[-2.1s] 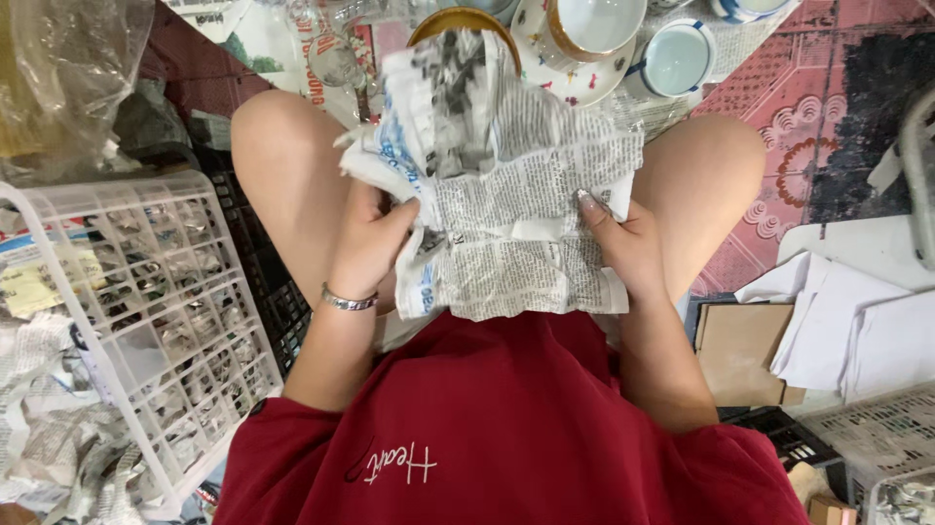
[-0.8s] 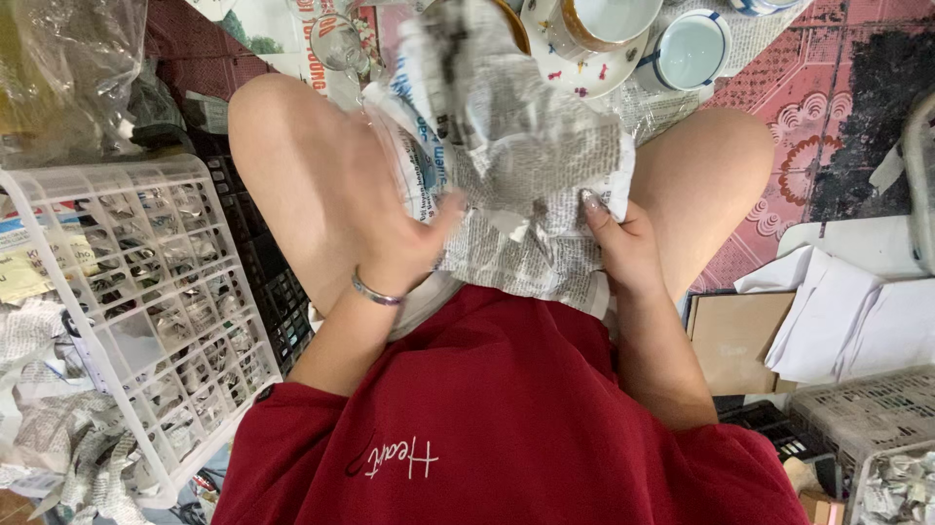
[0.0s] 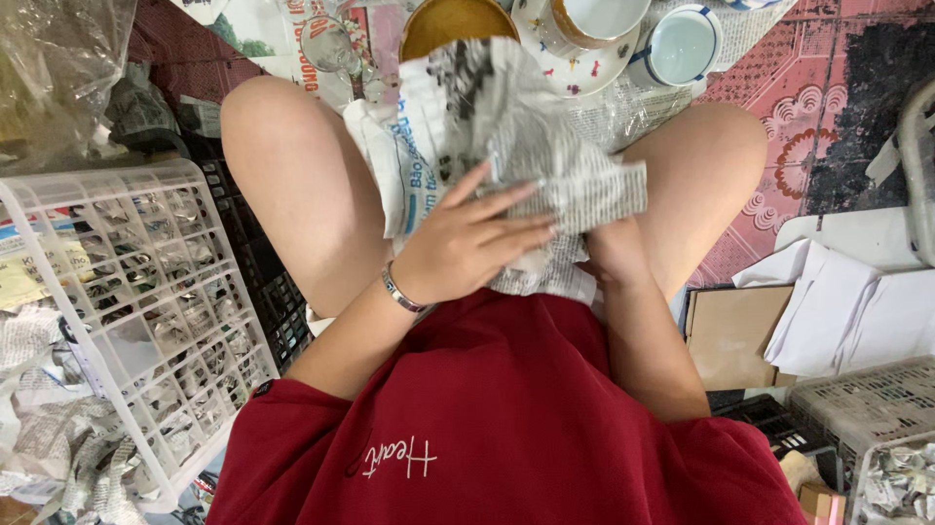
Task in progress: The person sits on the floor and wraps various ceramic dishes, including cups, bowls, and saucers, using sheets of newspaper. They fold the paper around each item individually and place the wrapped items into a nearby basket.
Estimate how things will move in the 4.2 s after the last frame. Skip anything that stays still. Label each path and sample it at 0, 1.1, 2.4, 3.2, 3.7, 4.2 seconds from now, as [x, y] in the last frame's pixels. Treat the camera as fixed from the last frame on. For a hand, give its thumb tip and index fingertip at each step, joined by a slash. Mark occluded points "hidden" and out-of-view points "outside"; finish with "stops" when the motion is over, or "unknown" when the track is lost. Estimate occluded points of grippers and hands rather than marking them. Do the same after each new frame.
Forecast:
newspaper sheet with blue headlines and photo: [504, 160] [520, 198] [531, 219] [536, 193] [541, 192] [503, 168]
left hand: [516, 244]/[544, 230] [537, 255]/[560, 190] [416, 173]/[423, 157] [406, 155]/[415, 167] [410, 168]/[425, 163] [465, 217]/[493, 188]
right hand: [580, 201]/[569, 185] [623, 172]/[578, 165] [658, 166]/[654, 151] [672, 163]/[662, 159] [662, 170]/[691, 120] [563, 271]/[637, 134]

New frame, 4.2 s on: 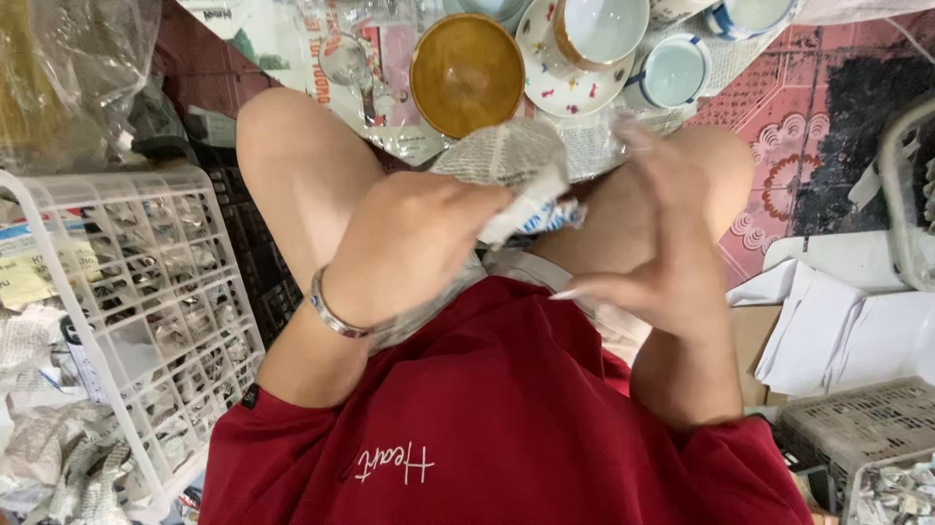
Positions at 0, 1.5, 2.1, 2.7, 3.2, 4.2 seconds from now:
newspaper sheet with blue headlines and photo: [514, 178] [531, 268] [542, 197] [553, 178] [560, 177] [545, 191]
left hand: [476, 224]/[504, 197] [524, 257]/[527, 245] [391, 165]/[462, 158] [441, 169]/[465, 158] [463, 192]/[473, 148] [482, 224]/[493, 179]
right hand: [569, 279]/[643, 149] [559, 286]/[569, 175] [619, 174]/[624, 142] [642, 167]/[638, 145] [620, 186]/[626, 162] [621, 205]/[631, 158]

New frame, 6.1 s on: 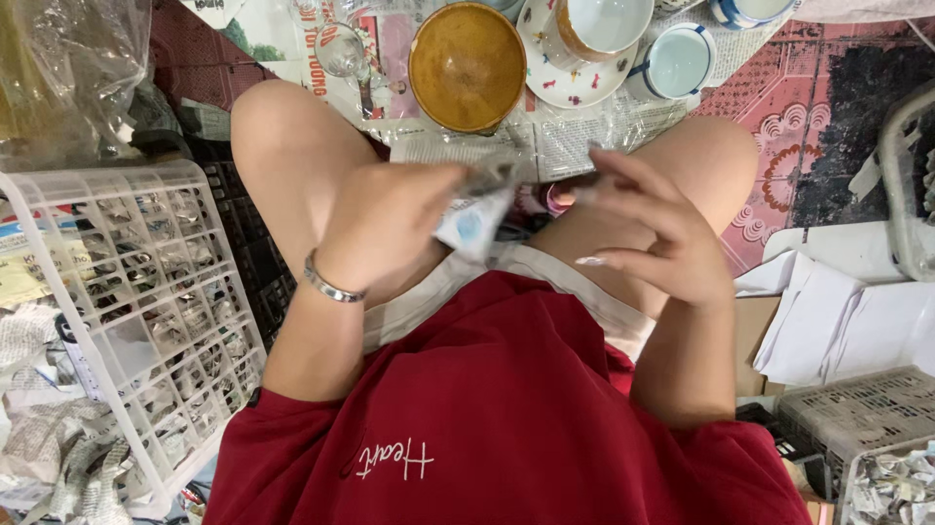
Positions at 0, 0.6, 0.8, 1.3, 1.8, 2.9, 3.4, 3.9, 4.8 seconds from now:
newspaper sheet with blue headlines and photo: [475, 209] [474, 237] [510, 154] [531, 162] [525, 255] [519, 211] [534, 233] [522, 248] [495, 237]
left hand: [456, 194]/[464, 180] [448, 170]/[449, 162] [410, 148]/[394, 69] [469, 210]/[470, 163] [471, 209]/[489, 214] [520, 251]/[486, 117] [513, 204]/[517, 155] [522, 223]/[491, 142] [485, 219]/[468, 200]
right hand: [584, 271]/[581, 194] [528, 253]/[519, 242] [556, 225]/[546, 209] [565, 228]/[559, 201] [575, 223]/[561, 194] [550, 239]/[575, 236] [563, 185]/[597, 146] [536, 216]/[534, 194] [528, 249]/[530, 210]

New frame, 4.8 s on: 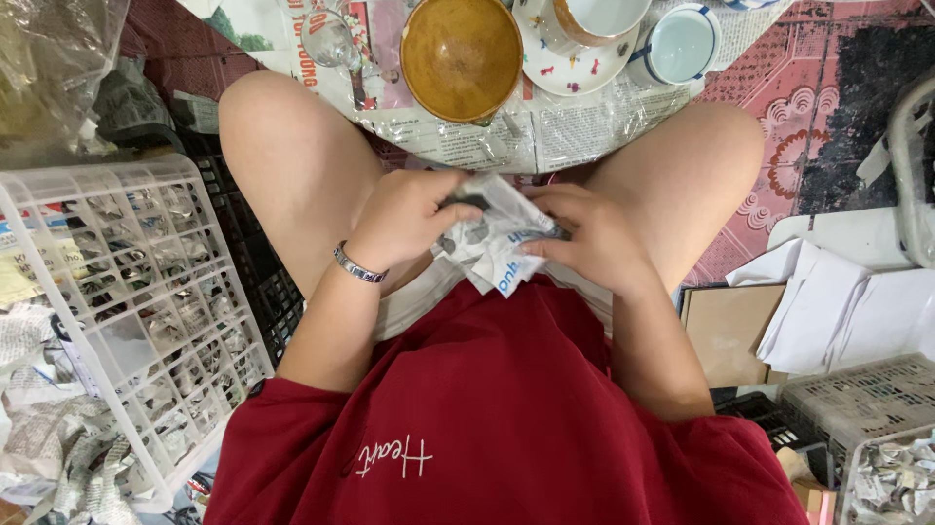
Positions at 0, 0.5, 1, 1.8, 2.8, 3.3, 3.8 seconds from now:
newspaper sheet with blue headlines and photo: [494, 233] [512, 192] [524, 220] [543, 173] [402, 160] hidden hidden
left hand: [483, 214]/[466, 195] [496, 208]/[502, 169] [496, 231]/[510, 223] [519, 204]/[504, 154] [393, 155]/[387, 130] [418, 60]/[436, 79] [462, 126]/[437, 82]
right hand: [528, 246]/[529, 206] [552, 201]/[539, 193] [565, 228]/[553, 208] [577, 177]/[584, 185] [476, 131]/[456, 104] [481, 136]/[465, 117] [469, 161]/[457, 113]

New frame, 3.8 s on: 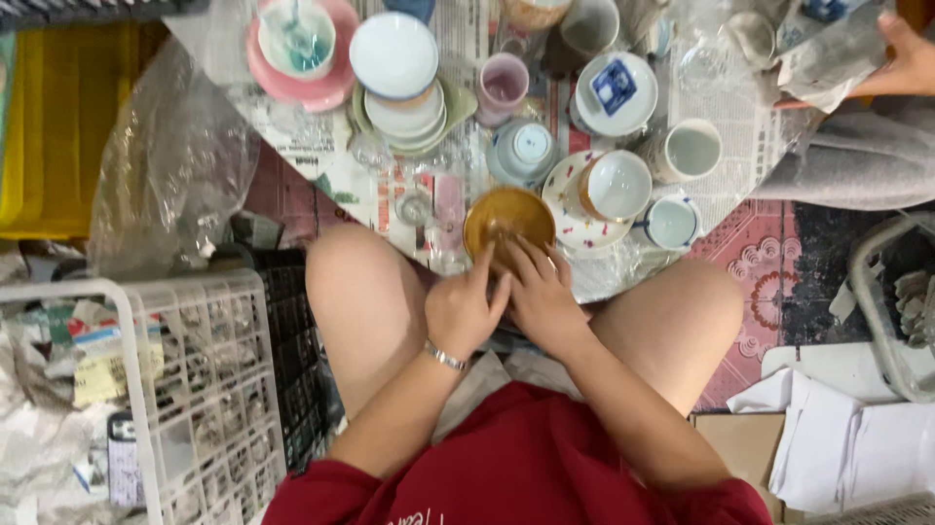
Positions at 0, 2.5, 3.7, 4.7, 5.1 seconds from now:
crumpled newspaper with light blue stripe: hidden hidden [535, 364] [560, 371] [506, 315]
left hand: [507, 274]/[489, 241] [488, 256]/[505, 243] [524, 364]/[533, 312] [523, 378]/[552, 345] [491, 340]/[506, 308]
right hand: [508, 297]/[500, 261] outside [587, 332]/[590, 319] [599, 289]/[610, 286] [556, 370]/[576, 340]

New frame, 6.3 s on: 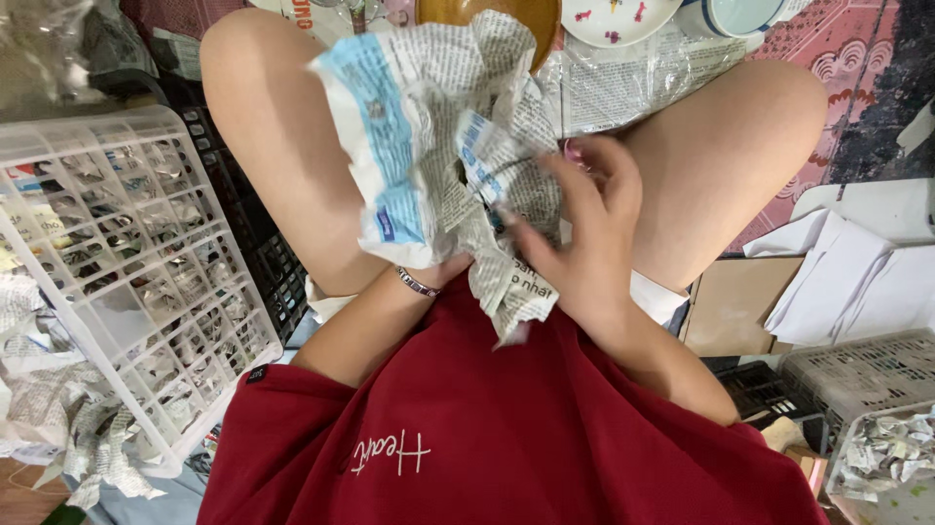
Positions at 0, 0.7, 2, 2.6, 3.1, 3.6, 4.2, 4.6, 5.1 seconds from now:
crumpled newspaper with light blue stripe: [460, 160] [482, 150] [554, 224] [549, 216] [515, 191] [536, 196] [532, 182] [532, 179] [485, 144]
small glossy black dish: hidden [522, 198] hidden hidden [612, 150] outside outside outside outside
left hand: [447, 172]/[482, 147] [477, 191]/[522, 180] [518, 204]/[534, 175] [520, 192]/[516, 208] [467, 163]/[485, 193] [475, 170]/[509, 190] [472, 162]/[508, 180] [465, 160]/[505, 171] [419, 151]/[450, 169]
right hand: [505, 227]/[541, 158] [594, 165]/[585, 157] [573, 198]/[577, 172] [580, 193]/[591, 165] [673, 136]/[684, 99] [876, 58]/[896, 18] outside outside [494, 276]/[571, 160]

